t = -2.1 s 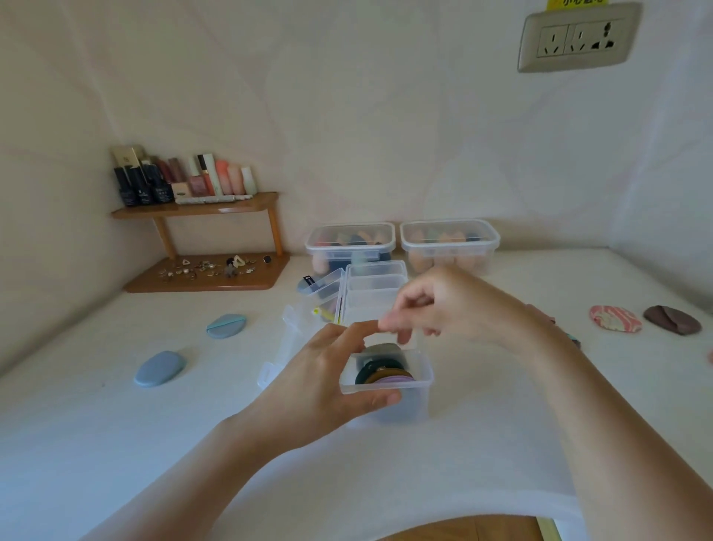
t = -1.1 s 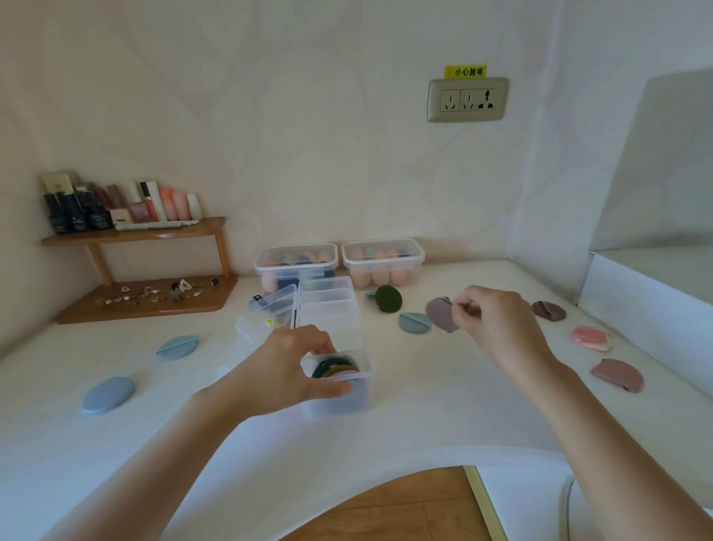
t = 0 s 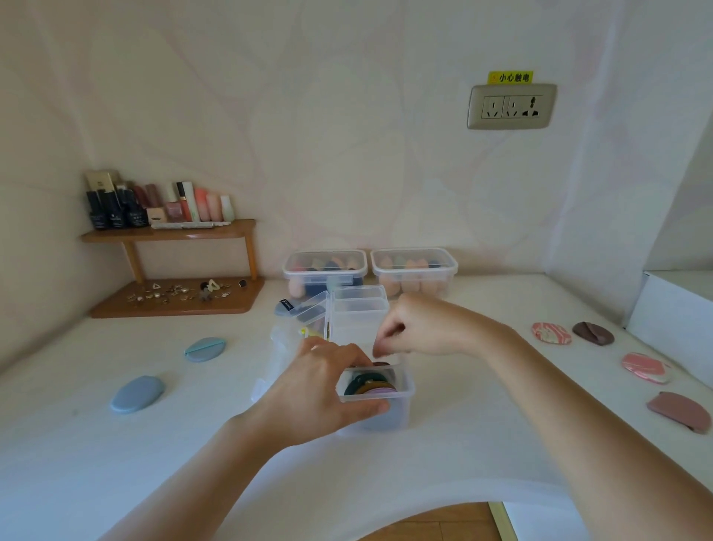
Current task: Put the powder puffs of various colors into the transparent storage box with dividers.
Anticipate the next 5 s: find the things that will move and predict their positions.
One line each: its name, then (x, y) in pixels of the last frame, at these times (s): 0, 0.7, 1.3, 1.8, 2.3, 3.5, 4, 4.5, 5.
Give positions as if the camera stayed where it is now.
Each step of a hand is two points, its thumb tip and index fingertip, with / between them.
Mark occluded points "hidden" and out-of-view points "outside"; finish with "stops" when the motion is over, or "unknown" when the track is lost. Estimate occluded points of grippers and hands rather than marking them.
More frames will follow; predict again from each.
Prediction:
transparent storage box with dividers: (365, 346) (373, 351) (367, 359) (366, 367) (371, 371) (367, 352) (367, 357) (370, 367) (371, 352)
light blue puff with teal ribbon: hidden (444, 336) (375, 326) (379, 351) hidden hidden hidden hidden hidden
dark green round puff: (423, 309) (423, 309) (423, 309) (423, 309) (423, 309) (420, 296) (384, 333) (376, 347) (377, 354)
left hand: (386, 403)/(374, 370) (390, 404)/(383, 358) (390, 404)/(384, 366) (389, 406)/(389, 364) (391, 406)/(382, 367) (398, 401)/(390, 356) (399, 402)/(389, 362) (401, 403)/(392, 371) (405, 402)/(391, 380)
right hand: (373, 351)/(379, 361) (442, 343)/(440, 323) (386, 312)/(373, 308) (370, 339)/(373, 336) (371, 348)/(369, 350) (424, 295)/(421, 282) (383, 334)/(380, 331) (370, 346)/(366, 347) (392, 350)/(403, 364)

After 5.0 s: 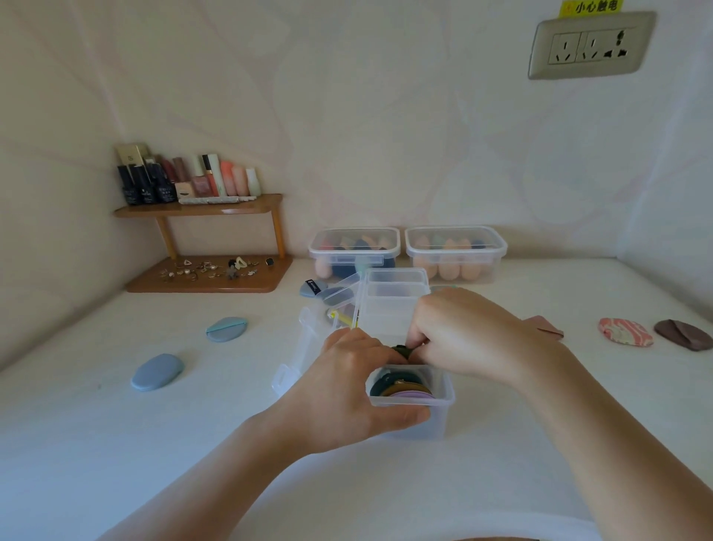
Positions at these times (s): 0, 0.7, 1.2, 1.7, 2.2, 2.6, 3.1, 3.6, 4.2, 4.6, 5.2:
transparent storage box with dividers: (397, 346) (401, 367) (408, 345) (409, 362) (394, 384) (389, 397) (395, 387) stops
dark green round puff: (401, 352) (404, 375) (406, 395) stops
small dusty pink puff: (544, 328) (544, 328) (544, 328) (548, 324) (419, 363) (404, 404) (394, 385) (399, 370) (389, 371) hidden hidden
light blue puff with teal ribbon: (448, 296) (448, 296) (448, 296) (448, 296) (448, 296) (448, 296) (448, 296) (442, 290) (414, 324) (401, 355) (391, 371)
left hand: (435, 411)/(420, 380) (436, 423)/(414, 354) (439, 426)/(442, 362) (435, 453)/(425, 386) (426, 468)/(420, 396) (428, 443)/(413, 354) (400, 364)/(408, 364) (399, 355)/(397, 360) (399, 359)/(396, 360) (398, 361)/(394, 361) (377, 334)/(367, 343)
right hand: (422, 344)/(435, 362) (421, 345)/(429, 359) (491, 301)/(505, 317) (533, 309)/(543, 328) (424, 309)/(444, 343) (397, 358)/(426, 389) (469, 292)/(466, 296) (444, 299)/(455, 311) (418, 302)/(424, 310) (397, 345)/(399, 353) (380, 366)/(415, 383)

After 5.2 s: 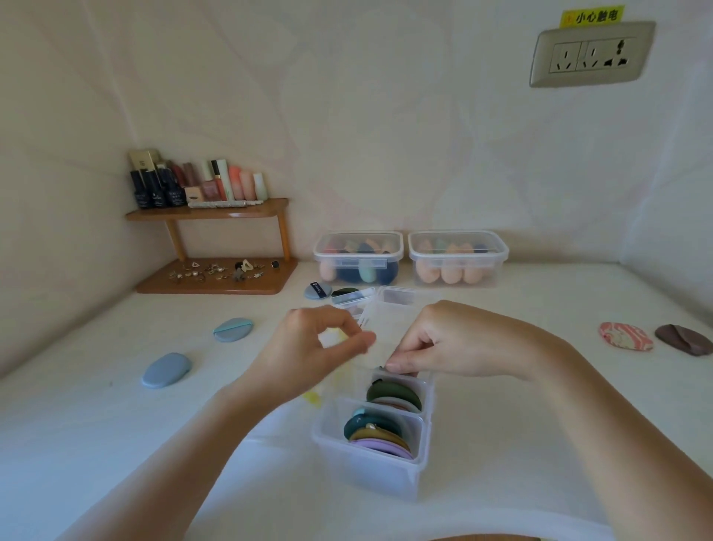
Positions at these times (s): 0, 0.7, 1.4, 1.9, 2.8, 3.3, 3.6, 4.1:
light blue puff with teal ribbon: (392, 370) (401, 368) (403, 372) (408, 372) hidden hidden hidden hidden
light blue puff with teal ribbon: (233, 329) (233, 322) (398, 336) (400, 338) (415, 362) (436, 374) (433, 373) (431, 370)
pink and white marbled puff: (626, 336) (626, 336) (626, 336) (626, 336) (626, 336) (626, 336) (605, 325) (570, 306)
left hand: (379, 335)/(369, 344) (246, 316)/(240, 317) (389, 319)/(397, 318) (389, 319)/(397, 321) (418, 351)/(425, 341) (435, 365)/(433, 364) (426, 358)/(433, 358) (415, 344)/(429, 356)
right hand: (381, 366)/(416, 383) (401, 343)/(406, 353) (422, 374)/(439, 359) (429, 381)/(419, 378) (428, 374)/(418, 369) (468, 288)/(479, 309) (585, 319)/(603, 309) (570, 301)/(570, 310)

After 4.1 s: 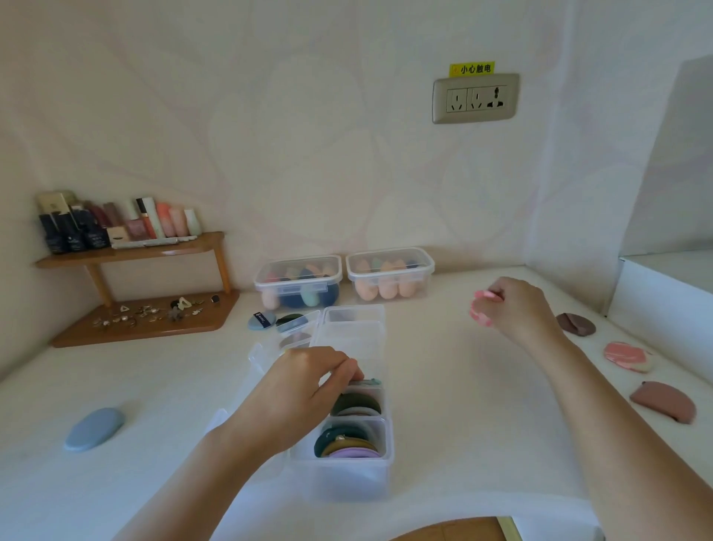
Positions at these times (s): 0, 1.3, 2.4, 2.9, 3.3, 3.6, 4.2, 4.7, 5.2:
pink and white marbled puff: (483, 308) (362, 357) (352, 378) (362, 382) (400, 372) (400, 372) (447, 340) (464, 350) (463, 353)
dark brown teardrop puff: (576, 325) (576, 325) (576, 325) (576, 325) (576, 325) (554, 309) (507, 276) (459, 325) (464, 328)
left hand: (352, 360)/(367, 370) (356, 360)/(367, 369) (343, 369)/(347, 392) (336, 351)/(349, 364) (391, 354)/(403, 353) (445, 349)/(449, 339) (437, 329)/(444, 334) (460, 338)/(459, 332) (463, 341)/(454, 330)
right hand: (483, 303)/(484, 311) (353, 340)/(342, 336) (358, 362)/(355, 367) (357, 374)/(340, 382) (503, 302)/(502, 308) (560, 326)/(560, 324) (525, 275)/(528, 284) (468, 317)/(461, 320) (473, 322)/(469, 326)

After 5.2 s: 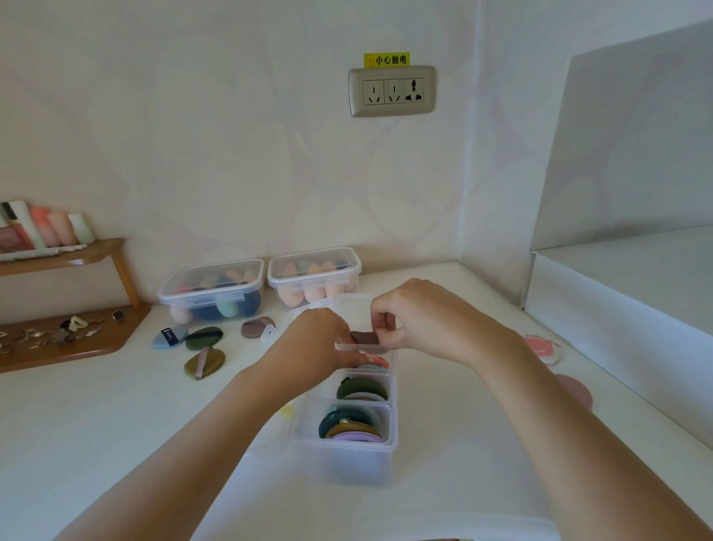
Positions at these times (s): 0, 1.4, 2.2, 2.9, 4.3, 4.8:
pink marbled puff with pink ribbon: (541, 348) (527, 352) (399, 302) (374, 341) (348, 352) (348, 352)
large dusty rose puff: (574, 390) (574, 390) (574, 390) (574, 390) (462, 305) (383, 342)
left hand: (374, 349)/(368, 337) (380, 352)/(381, 340) (380, 353)/(369, 345) (381, 354)/(364, 343) (384, 362)/(374, 358) (387, 363)/(377, 355)
right hand: (382, 328)/(380, 332) (536, 343)/(532, 344) (397, 301)/(393, 289) (365, 339)/(367, 342) (454, 319)/(449, 317) (374, 335)/(374, 336)

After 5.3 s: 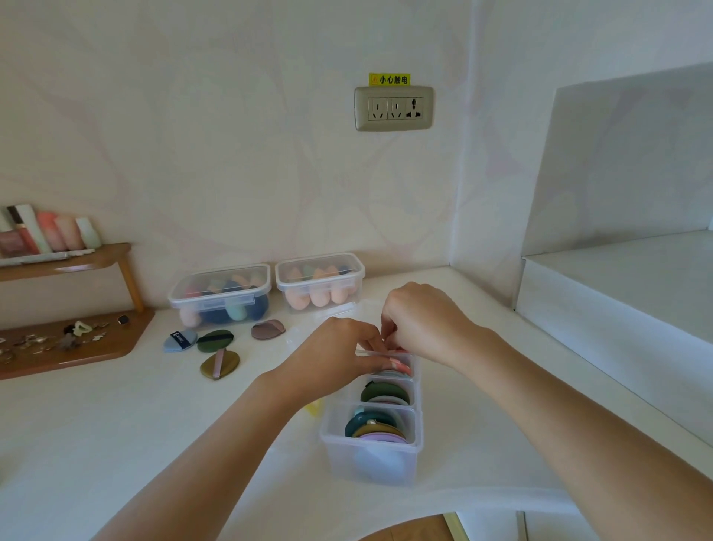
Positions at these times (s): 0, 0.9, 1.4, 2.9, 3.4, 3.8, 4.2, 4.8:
transparent storage box with dividers: (379, 394) (379, 394) (379, 394) (379, 394) (379, 394) (358, 380) (361, 382) (359, 386)
pink and white marbled puff: (398, 366) (364, 360) (364, 361) (365, 360) (371, 366) stops
mustard puff with pink ribbon: (219, 364) (223, 362) (226, 361) (359, 341) (374, 346) stops
mauve brown teardrop puff: (267, 329) (267, 329) (267, 329) (267, 329) (267, 329) (267, 329) (267, 327) (314, 281)
left hand: (400, 361)/(391, 352) (324, 320)/(330, 318) (230, 378)/(225, 360) (365, 331)/(368, 325) (359, 327)/(374, 328) (266, 329)/(271, 317) (269, 329)/(269, 321) (302, 274)/(307, 273)
right hand: (388, 330)/(383, 332) (344, 341)/(373, 358) (350, 343)/(364, 347) (370, 348)/(356, 345) (378, 306)/(379, 287) (389, 313)/(380, 292) (392, 311)/(383, 289) (372, 307)/(368, 284)

